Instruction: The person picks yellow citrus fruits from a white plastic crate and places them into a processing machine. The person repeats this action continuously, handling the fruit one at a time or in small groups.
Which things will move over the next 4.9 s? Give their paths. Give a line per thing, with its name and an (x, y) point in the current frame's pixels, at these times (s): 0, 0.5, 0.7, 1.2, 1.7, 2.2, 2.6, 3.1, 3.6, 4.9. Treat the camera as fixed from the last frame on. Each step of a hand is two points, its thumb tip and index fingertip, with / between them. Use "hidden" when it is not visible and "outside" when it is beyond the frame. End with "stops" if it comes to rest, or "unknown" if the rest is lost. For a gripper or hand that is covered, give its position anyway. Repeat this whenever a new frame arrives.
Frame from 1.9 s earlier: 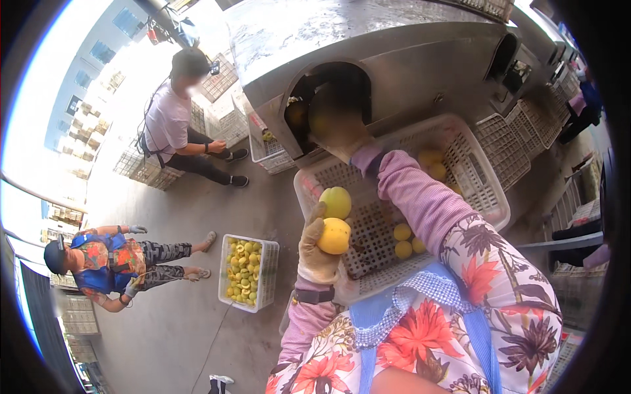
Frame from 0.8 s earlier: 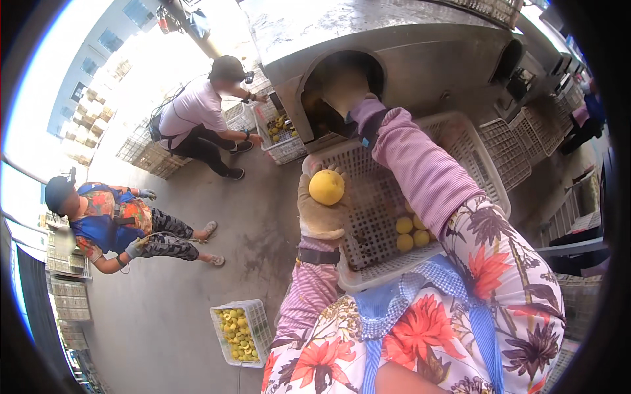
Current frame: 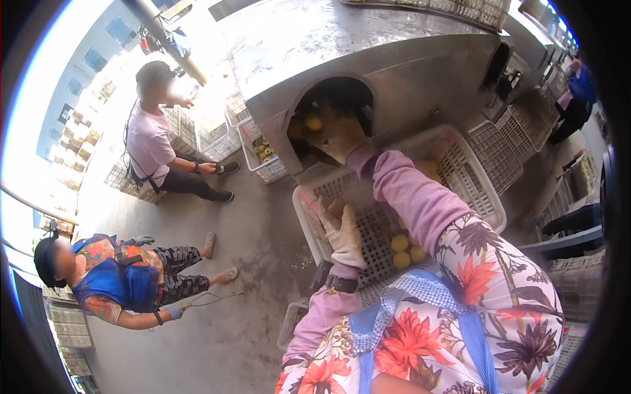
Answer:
golden yellow fruit: hidden (420, 166) (420, 166) (417, 166) (382, 187) (330, 138) hidden hidden hidden hidden
greenish-yellow fruit: hidden hidden hidden hidden (347, 193) (312, 197) (322, 205) (321, 140) hidden hidden
pale yellow fruit: hidden hidden hidden (391, 244) (367, 217) (340, 219) (342, 240) (335, 226) (339, 214) hidden
left hand: (347, 208)/(322, 196) (407, 255)/(400, 242) (404, 258)/(402, 246) (400, 248)/(386, 238) (350, 200)/(350, 189) (322, 205)/(297, 189) (310, 218)/(323, 196) (298, 210)/(306, 195) (297, 185)/(319, 173) (404, 223)/(402, 210)
right hand: (306, 135)/(310, 100) (408, 192)/(407, 186) (407, 200)/(406, 197) (415, 176)/(413, 163) (388, 191)/(374, 173) (323, 146)/(323, 114) (321, 154)/(330, 114) (313, 152)/(323, 116) (340, 227)/(322, 189) (414, 193)/(409, 179)

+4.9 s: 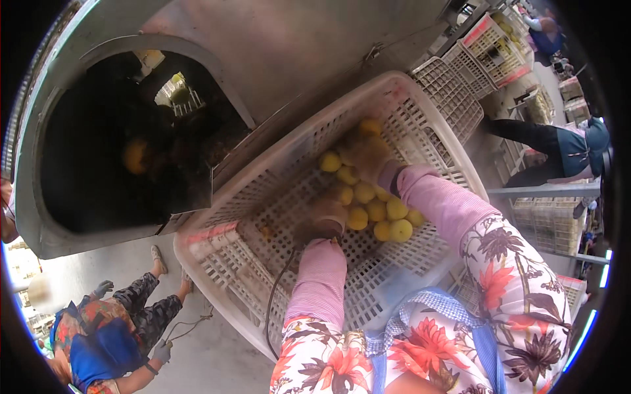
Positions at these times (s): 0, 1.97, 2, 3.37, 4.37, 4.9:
creased yellow fruit: hidden (169, 315) (169, 318) (169, 156) hidden hidden
pale yellow fruit: hidden (218, 319) (219, 321) (215, 272) (123, 97) hidden
left hand: (347, 204)/(341, 187) (169, 344)/(172, 284) (178, 346)/(177, 284) (169, 282)/(185, 256) (339, 234)/(326, 218) (329, 214)/(319, 188)
right hand: (353, 168)/(343, 151) (149, 171)/(156, 100) (144, 179)/(154, 103) (169, 173)/(152, 126) (179, 161)/(189, 125) (352, 207)/(343, 193)

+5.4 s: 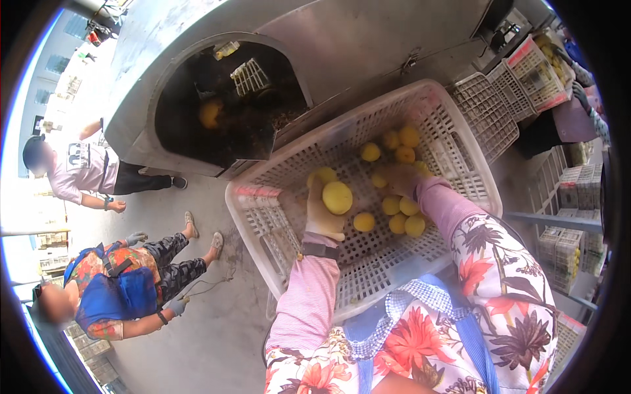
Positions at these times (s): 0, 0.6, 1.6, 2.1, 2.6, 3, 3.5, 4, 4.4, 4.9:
greenish-yellow fruit: (381, 179) (314, 212) hidden hidden hidden hidden hidden hidden hidden hidden
greenish-yellow fruit: (321, 180) (285, 234) (200, 226) (198, 253) (167, 182) (184, 142) (214, 126) (239, 77) hidden hidden
pale yellow fruit: (337, 197) (314, 264) (232, 260) (217, 288) (191, 209) (205, 167) (239, 166) (265, 192) (270, 193) (243, 76)
greenish-yellow fruit: hidden (324, 234) (225, 234) (224, 243) (192, 165) (211, 75) hidden hidden hidden hidden
left hand: (334, 188)/(328, 175) (264, 255)/(303, 218) (181, 248)/(223, 219) (188, 282)/(218, 228) (146, 205)/(192, 166) (166, 155)/(202, 139) (210, 136)/(227, 121) (257, 178)/(250, 159) (251, 193)/(250, 169) (349, 189)/(339, 178)
right hand: (384, 191)/(377, 170) (322, 244)/(304, 174) (204, 252)/(207, 198) (223, 242)/(229, 220) (191, 183)/(197, 144) (212, 95)/(218, 62) (195, 136)/(208, 98) (234, 92)/(243, 55) (255, 218)/(266, 169) (261, 115)/(271, 67)

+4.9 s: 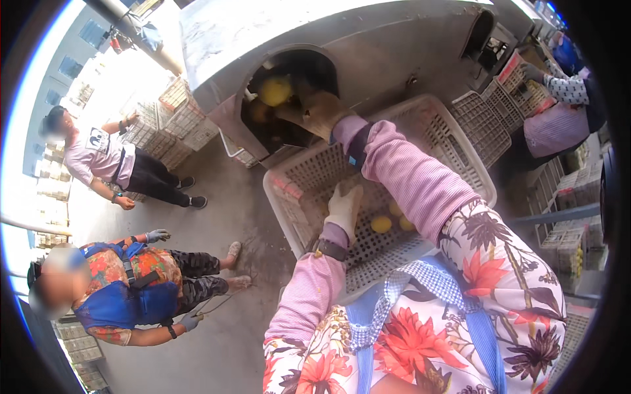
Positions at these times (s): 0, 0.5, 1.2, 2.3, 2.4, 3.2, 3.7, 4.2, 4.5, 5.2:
yellow fruit: hidden hidden (340, 175) (288, 213) (295, 205) (272, 96) hidden hidden hidden hidden
creased yellow fruit: hidden hidden (358, 193) (309, 247) (316, 239) (307, 206) (277, 151) hidden hidden hidden
left hand: (356, 191)/(347, 185) (398, 222)/(401, 203) (347, 175)/(348, 170) (278, 231)/(290, 201) (297, 223)/(291, 195) (271, 201)/(284, 185) (321, 213)/(323, 202) (427, 240)/(431, 219) (396, 243)/(394, 228) (324, 227)/(307, 218)
right hand: (289, 122)/(297, 87) (386, 164)/(377, 154) (371, 172)/(356, 149) (278, 132)/(290, 101) (278, 134)/(296, 92) (278, 146)/(288, 103) (265, 162)/(272, 120) (397, 177)/(398, 162) (409, 199)/(410, 187) (382, 207)/(381, 197)

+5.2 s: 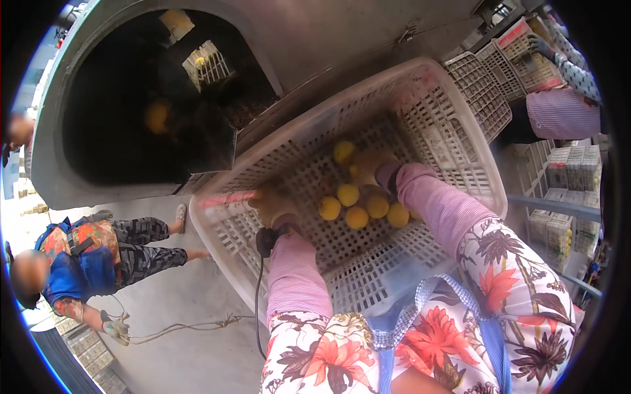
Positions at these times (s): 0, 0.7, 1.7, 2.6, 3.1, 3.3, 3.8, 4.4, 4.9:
golden yellow fruit: hidden (342, 143) (188, 90) hidden hidden hidden hidden hidden hidden
yellow fruit: (361, 171) (360, 190) (185, 215) hidden hidden hidden hidden hidden hidden
pale yellow fruit: hidden (306, 220) (218, 255) (210, 201) (221, 194) (199, 95) hidden hidden hidden
yellow fruit: hidden hidden hidden hidden hidden hidden (370, 197) (365, 165) (206, 93)
pale yellow fruit: hidden hidden hidden hidden hidden hidden hidden (301, 166) (247, 227)
golden yellow fruit: hidden hidden hidden hidden hidden hidden hidden (316, 188) (293, 245)
left hand: (286, 205)/(265, 195) (305, 205)/(297, 180) (161, 241)/(191, 199) (221, 197)/(202, 174) (190, 182)/(204, 164) (200, 188)/(207, 176) (335, 189)/(318, 168) (305, 159)/(308, 166) (221, 244)/(267, 207)
right hand: (359, 179)/(358, 165) (357, 157)/(329, 129) (184, 112)/(195, 62) (170, 93)/(184, 53) (208, 222)/(203, 166) (192, 119)/(202, 57) (303, 133)/(302, 116) (347, 146)/(348, 134) (208, 114)/(228, 78)

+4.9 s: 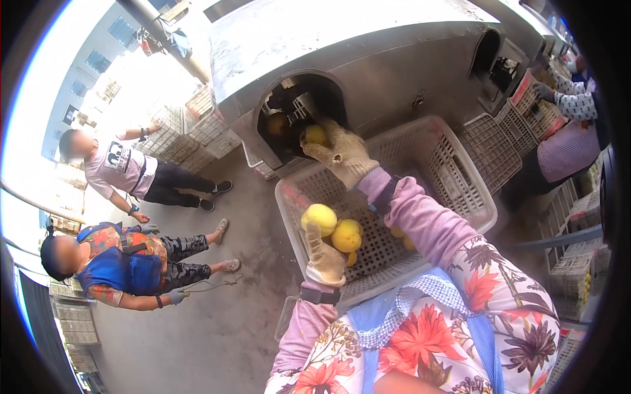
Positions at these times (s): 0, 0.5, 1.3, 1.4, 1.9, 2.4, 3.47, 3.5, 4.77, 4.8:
yellow fruit: (315, 136) (288, 105) hidden hidden hidden hidden hidden hidden hidden hidden
pale yellow fruit: (318, 220) (317, 221) (310, 216) (313, 215) (292, 206) (305, 196) (306, 148) (306, 147) hidden hidden
golden yellow fruit: (346, 235) (342, 235) (332, 238) (337, 237) (314, 230) (318, 222) (303, 209) (306, 208) (317, 204) (315, 195)
yellow fruit: hidden hidden (352, 203) (344, 202) (302, 134) hidden hidden hidden hidden hidden
left hand: (304, 224)/(331, 213) (305, 225)/(330, 214) (296, 215)/(322, 214) (299, 215)/(327, 210) (303, 211)/(297, 196) (324, 203)/(293, 179) (285, 197)/(295, 190) (285, 194)/(298, 187) (299, 192)/(301, 180) (297, 194)/(301, 183)
right hand: (309, 148)/(318, 130) (285, 122)/(296, 101) (358, 193)/(348, 198) (348, 193)/(337, 191) (299, 144)/(305, 111) (301, 215)/(296, 184) (303, 161)/(304, 120) (301, 164)/(303, 124) (312, 221)/(309, 186) (310, 208)/(311, 175)

